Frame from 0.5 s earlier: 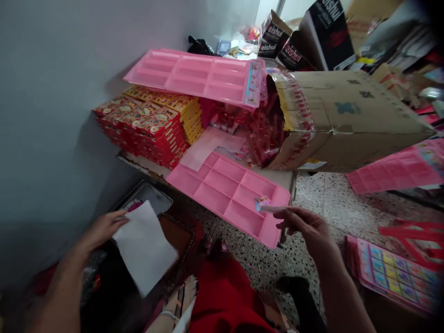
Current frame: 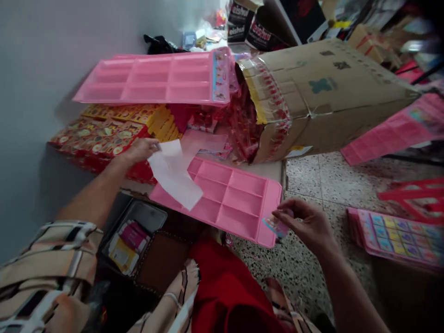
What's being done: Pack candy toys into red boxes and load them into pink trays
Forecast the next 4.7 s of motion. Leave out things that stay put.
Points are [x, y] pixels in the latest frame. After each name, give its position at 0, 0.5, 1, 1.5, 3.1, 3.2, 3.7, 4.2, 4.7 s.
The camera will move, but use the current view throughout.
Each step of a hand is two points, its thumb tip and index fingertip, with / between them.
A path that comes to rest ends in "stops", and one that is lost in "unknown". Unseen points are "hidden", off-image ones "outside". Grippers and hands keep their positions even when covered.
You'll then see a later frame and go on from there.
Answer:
pink compartment tray: [219, 199] [219, 199] [219, 199] [219, 199] [219, 199] [219, 199] [219, 199] [227, 199] [230, 200]
white sticker backing sheet: [173, 174] [197, 144] stops
cartoon sticker strip: [276, 224] [278, 193] [261, 221] [267, 210] [263, 209] [262, 209] [266, 216] [266, 221] [270, 218]
left hand: [156, 150]/[159, 150] [221, 158]/[221, 166] [259, 186]/[255, 187] [278, 186]/[272, 181] [274, 190]/[271, 183] [274, 189]/[274, 180] [283, 189]/[284, 185] [275, 185]/[280, 185] [277, 197]/[280, 191]
right hand: [273, 212]/[277, 211] [278, 177]/[286, 175] [282, 232]/[293, 236] [277, 231]/[274, 236] [274, 232]/[270, 237] [272, 230]/[273, 239] [268, 236]/[268, 238] [269, 245]/[272, 239] [276, 246]/[273, 249]

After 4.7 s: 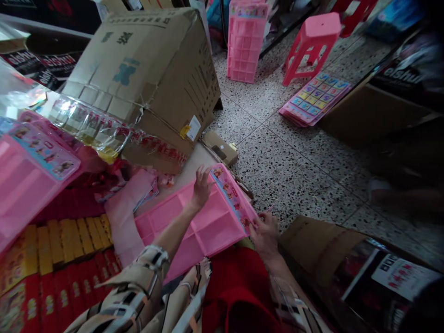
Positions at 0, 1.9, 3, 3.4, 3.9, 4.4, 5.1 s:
pink compartment tray: [196, 222] outside outside stops
cartoon sticker strip: [234, 197] [41, 153] [68, 148] stops
cartoon sticker sheet: hidden [88, 220] [120, 200] [173, 208] [183, 206] [180, 199] [198, 196]
left hand: [216, 184]/[213, 177] outside [133, 207]/[137, 197] [141, 216]/[144, 220] [154, 206]/[150, 208] [143, 210]/[142, 214] [151, 223]/[149, 223]
right hand: [250, 220]/[252, 224] [217, 198]/[229, 188] [134, 200]/[140, 202] [190, 215]/[198, 218] [200, 208]/[206, 209] [177, 200]/[188, 195] [149, 229]/[158, 224]

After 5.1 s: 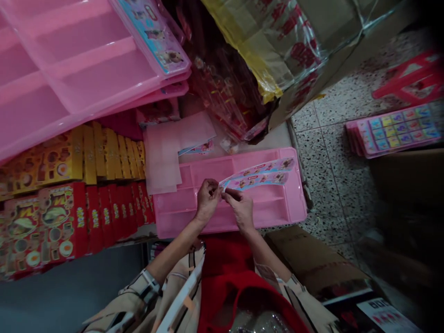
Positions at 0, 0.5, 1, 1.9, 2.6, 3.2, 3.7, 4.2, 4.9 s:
cartoon sticker sheet: [257, 176] [250, 200] [196, 176] [202, 198] [209, 196] stops
cartoon sticker strip: hidden hidden [277, 213] [300, 297] [285, 189] [296, 184] [292, 183] [291, 183] [287, 183]
left hand: [223, 187]/[217, 185] [219, 186]/[218, 179] [219, 160]/[205, 149] [299, 268]/[318, 265] [313, 171]/[296, 167] [299, 157]/[289, 156] [292, 155]/[281, 155] unknown
right hand: [222, 193]/[224, 189] [236, 196]/[235, 198] [316, 227]/[314, 229] [240, 187]/[238, 191] [294, 213]/[287, 210] [307, 210]/[309, 211] [303, 209]/[306, 210] [303, 207]/[304, 209] [297, 206]/[303, 210]

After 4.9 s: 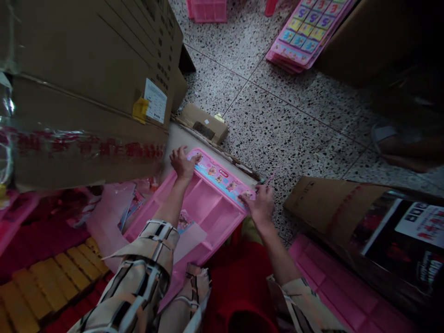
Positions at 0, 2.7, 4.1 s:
pink compartment tray: [196, 211] outside hidden
left hand: [198, 155]/[187, 147] [176, 249]/[156, 233] [217, 232]/[209, 217]

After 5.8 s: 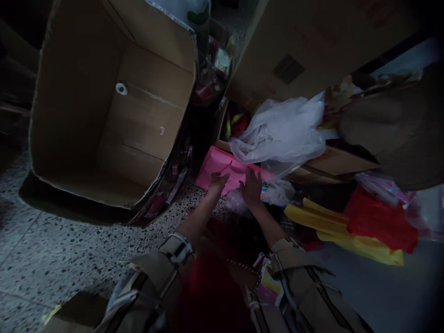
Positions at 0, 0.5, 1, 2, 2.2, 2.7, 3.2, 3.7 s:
left hand: [228, 174]/[224, 172] [212, 157]/[208, 147] [217, 166]/[212, 149] unknown
right hand: [240, 179]/[246, 166] [236, 179]/[242, 167] [235, 181]/[243, 167] [240, 182]/[245, 170] [240, 184]/[244, 173] [240, 184]/[242, 173] [240, 184]/[241, 175] [240, 176]/[245, 169]

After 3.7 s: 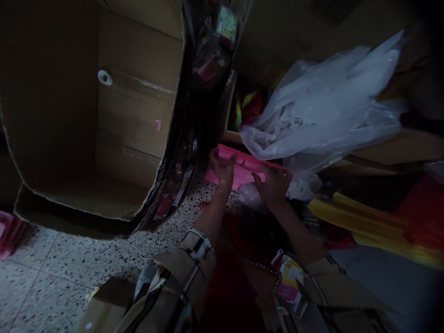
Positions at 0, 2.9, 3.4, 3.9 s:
pink compartment tray: [244, 169] hidden outside outside
right hand: [255, 173]/[261, 164] [252, 167]/[263, 150] [175, 268]/[185, 287] outside

